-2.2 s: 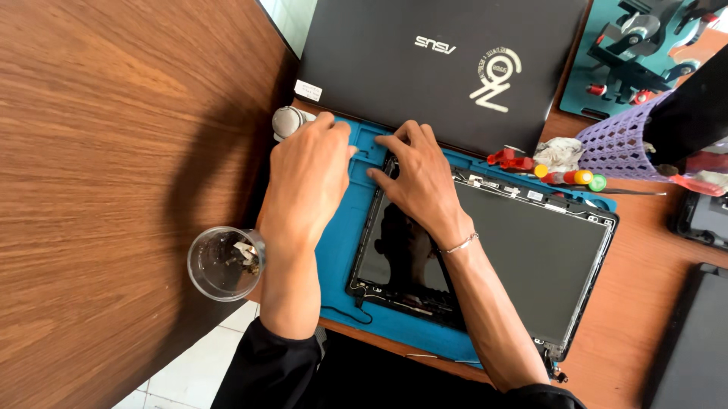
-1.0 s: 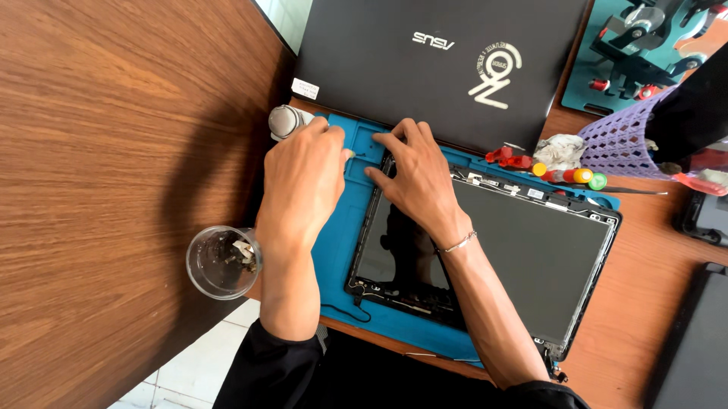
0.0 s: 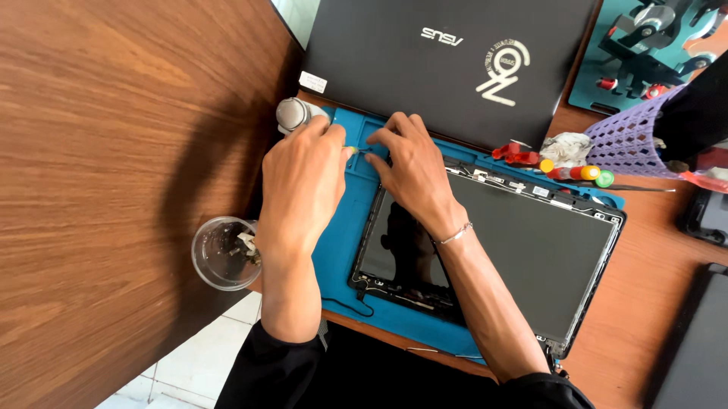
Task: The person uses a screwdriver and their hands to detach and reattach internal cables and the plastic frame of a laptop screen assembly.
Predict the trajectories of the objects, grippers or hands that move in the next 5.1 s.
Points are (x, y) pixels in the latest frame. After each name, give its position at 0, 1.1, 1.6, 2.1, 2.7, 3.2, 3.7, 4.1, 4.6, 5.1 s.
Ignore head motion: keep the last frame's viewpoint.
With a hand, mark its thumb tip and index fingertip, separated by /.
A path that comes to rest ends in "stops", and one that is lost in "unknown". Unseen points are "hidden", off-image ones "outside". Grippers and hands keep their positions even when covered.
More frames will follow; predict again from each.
yellow-green precision screwdriver: (355, 150) (352, 143) (357, 148) (333, 160) (332, 157) (350, 151) (332, 160) (314, 169) (329, 173) (362, 192)
left hand: (349, 148)/(335, 151) (351, 141)/(339, 143) (355, 144)/(340, 147) (329, 159)/(321, 161) (329, 157)/(320, 157) (347, 149)/(338, 151) (327, 158)/(319, 157) (313, 170)/(303, 171) (326, 177)/(315, 189) (353, 201)/(354, 207)
right hand: (368, 160)/(373, 144) (377, 163)/(385, 134) (377, 166)/(383, 137) (353, 169)/(354, 153) (360, 169)/(366, 143) (367, 170)/(374, 145) (349, 163)/(354, 152) (341, 171)/(344, 156) (375, 174)/(392, 175) (453, 222)/(464, 197)

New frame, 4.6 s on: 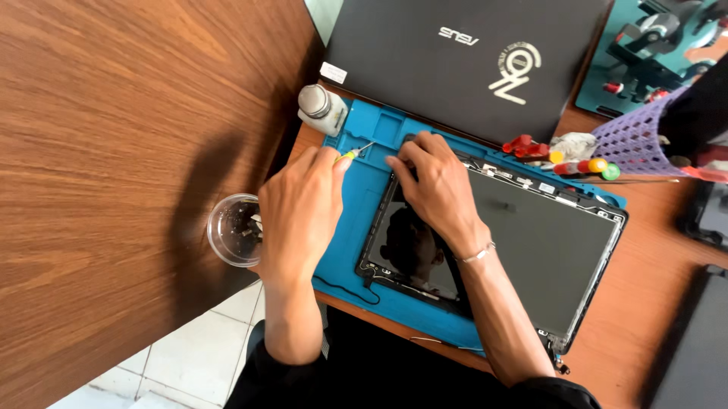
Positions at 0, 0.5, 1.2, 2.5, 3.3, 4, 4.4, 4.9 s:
yellow-green precision screwdriver: (348, 156) (375, 180) (368, 192) (352, 287) hidden hidden hidden hidden
left hand: (346, 159)/(333, 172) (367, 188)/(366, 196) (360, 194)/(367, 198) (365, 282)/(349, 283) (383, 277)/(379, 274) (375, 281)/(385, 263) (376, 282)/(384, 260) (377, 282)/(383, 267)
right hand: (389, 162)/(406, 164) (464, 212)/(476, 187) (468, 220)/(488, 185) (401, 281)/(403, 237) (396, 298)/(395, 250) stops

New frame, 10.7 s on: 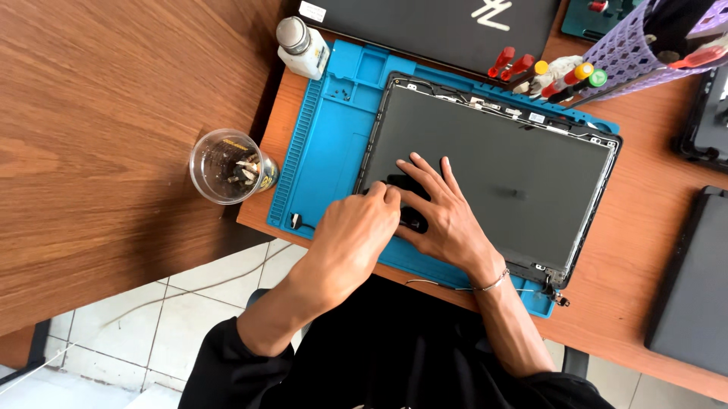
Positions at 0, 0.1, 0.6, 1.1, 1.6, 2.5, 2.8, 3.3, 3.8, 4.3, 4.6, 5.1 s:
yellow-green precision screwdriver: hidden hidden hidden hidden hidden hidden hidden hidden (331, 161) (326, 144) (326, 138) (324, 136)
left hand: (366, 228)/(379, 201) (374, 220)/(377, 201) (370, 222)/(374, 207) (379, 217)/(373, 207) (361, 218)/(363, 209) (355, 228)/(364, 205) (376, 204)/(358, 210) (366, 207)/(351, 211) (334, 165)/(323, 166) (332, 145)/(321, 147) (331, 139)/(320, 143) (329, 138)/(319, 140)
right hand: (393, 228)/(389, 190) (393, 229)/(390, 192) (394, 228)/(389, 192) (391, 231)/(390, 191) (391, 232)/(388, 190) (392, 231)/(387, 191) (391, 231)/(388, 192) (384, 227)/(378, 183) (387, 169)/(384, 135) (351, 112)/(343, 93) (349, 101)/(342, 95) (362, 86)/(351, 77)

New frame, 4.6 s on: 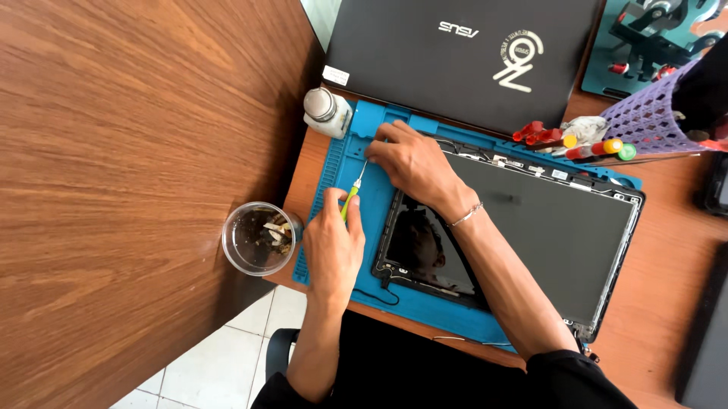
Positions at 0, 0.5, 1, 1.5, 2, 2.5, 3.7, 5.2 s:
yellow-green precision screwdriver: (351, 195) (349, 193) (357, 188) (348, 187) (347, 191) (370, 190) (360, 184) (549, 322)
laptop screen assembly: (508, 229) (508, 229) (508, 229) (508, 229) (508, 229) (508, 229) (494, 230) (501, 224)
left hand: (356, 197)/(345, 200) (354, 195)/(344, 197) (364, 186)/(356, 186) (354, 186)/(346, 186) (351, 195)/(342, 192) (368, 199)/(370, 203) (355, 193)/(366, 212) (549, 328)/(541, 322)
right hand: (374, 160)/(368, 155) (388, 147)/(377, 139) (395, 155)/(390, 139) (368, 163)/(366, 148) (369, 156)/(361, 146) (467, 194)/(468, 187) (620, 269)/(646, 239) (566, 330)/(584, 283)

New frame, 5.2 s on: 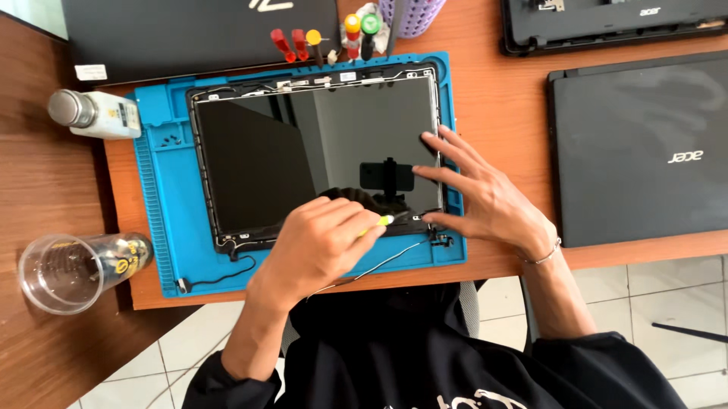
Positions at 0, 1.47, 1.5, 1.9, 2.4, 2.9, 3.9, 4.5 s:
left hand: (382, 229)/(371, 227) (423, 220)/(439, 204) (425, 218)/(438, 202) (424, 234)/(449, 208) (427, 227)/(458, 190) (433, 220)/(446, 199) (422, 217)/(433, 200) (421, 219)/(432, 200)
right hand: (425, 221)/(415, 171) (446, 217)/(413, 174) (447, 217)/(413, 175) (443, 219)/(415, 175) (441, 218)/(417, 175) (445, 217)/(416, 175) stops

